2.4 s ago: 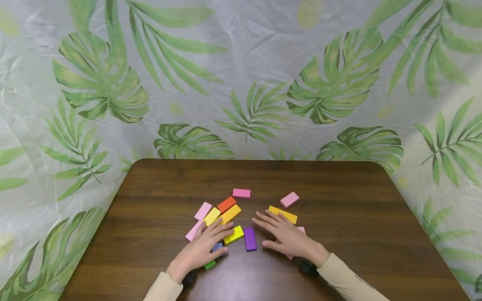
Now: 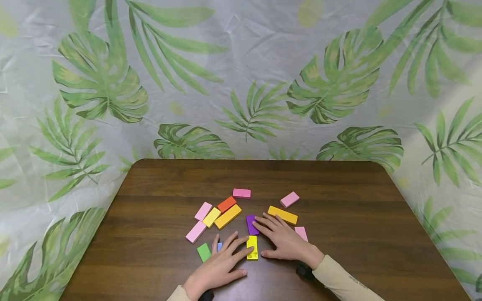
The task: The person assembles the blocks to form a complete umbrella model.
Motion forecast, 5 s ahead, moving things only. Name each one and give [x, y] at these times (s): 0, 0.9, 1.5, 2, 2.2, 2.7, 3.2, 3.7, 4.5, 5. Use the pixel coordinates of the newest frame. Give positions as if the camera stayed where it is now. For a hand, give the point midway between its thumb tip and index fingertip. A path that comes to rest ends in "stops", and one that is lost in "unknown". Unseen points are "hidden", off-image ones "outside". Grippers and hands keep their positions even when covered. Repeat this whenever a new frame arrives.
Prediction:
bright pink block: [242, 193] [242, 193] [242, 193] [242, 193] [241, 193] [247, 196] [248, 202] [249, 207] stops
left hand: [254, 258] [253, 252] [252, 247] [252, 246] unknown
right hand: [259, 237] [259, 233] [261, 210] [255, 203] [252, 202] [256, 205] [258, 211] [257, 215] [259, 217] unknown

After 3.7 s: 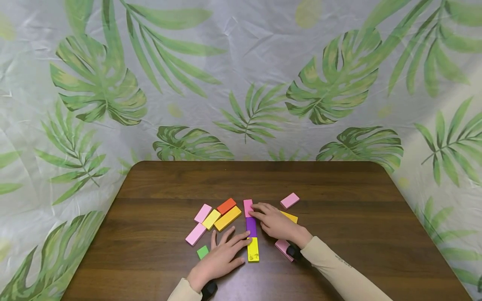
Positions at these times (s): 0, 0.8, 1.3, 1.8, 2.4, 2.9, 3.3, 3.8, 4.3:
long orange-yellow block: [288, 217] [288, 217] [288, 217] [288, 217] [277, 217] [279, 217] [276, 212] [273, 202] [266, 197]

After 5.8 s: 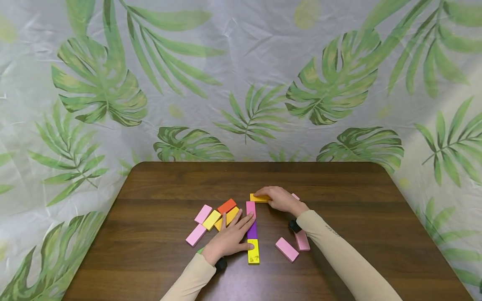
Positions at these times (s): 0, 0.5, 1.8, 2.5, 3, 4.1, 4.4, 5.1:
long orange-yellow block: [228, 217] [228, 217] [234, 222] [232, 223] [230, 216] [233, 195] [234, 195] [238, 198]

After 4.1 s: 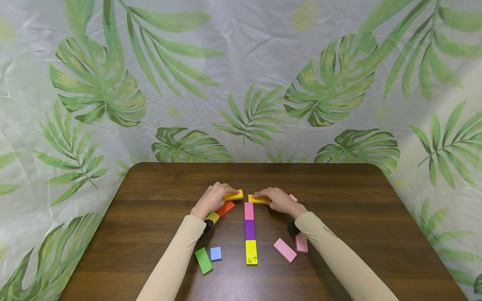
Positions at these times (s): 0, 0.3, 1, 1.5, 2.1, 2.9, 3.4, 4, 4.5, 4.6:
left hand: [234, 194] [236, 193] [238, 197] [243, 202] [244, 202] [247, 205] [254, 212] [255, 217] stops

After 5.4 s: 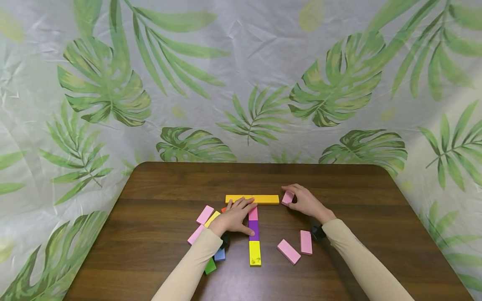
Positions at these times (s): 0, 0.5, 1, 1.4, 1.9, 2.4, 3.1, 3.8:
right hand: [287, 195] [286, 193] [287, 193] [285, 191] [284, 191] [284, 191] [290, 198] [295, 223]

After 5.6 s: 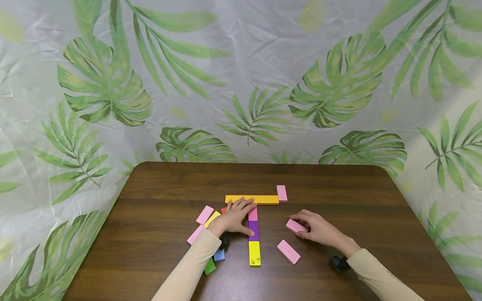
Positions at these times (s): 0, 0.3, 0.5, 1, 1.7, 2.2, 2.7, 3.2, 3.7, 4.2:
light pink block: [297, 227] [295, 227] [293, 224] [289, 211] [284, 192] [283, 182] [279, 178] [276, 177] stops
right hand: [295, 224] [294, 224] [293, 221] [289, 208] [284, 190] [284, 180] [280, 176] stops

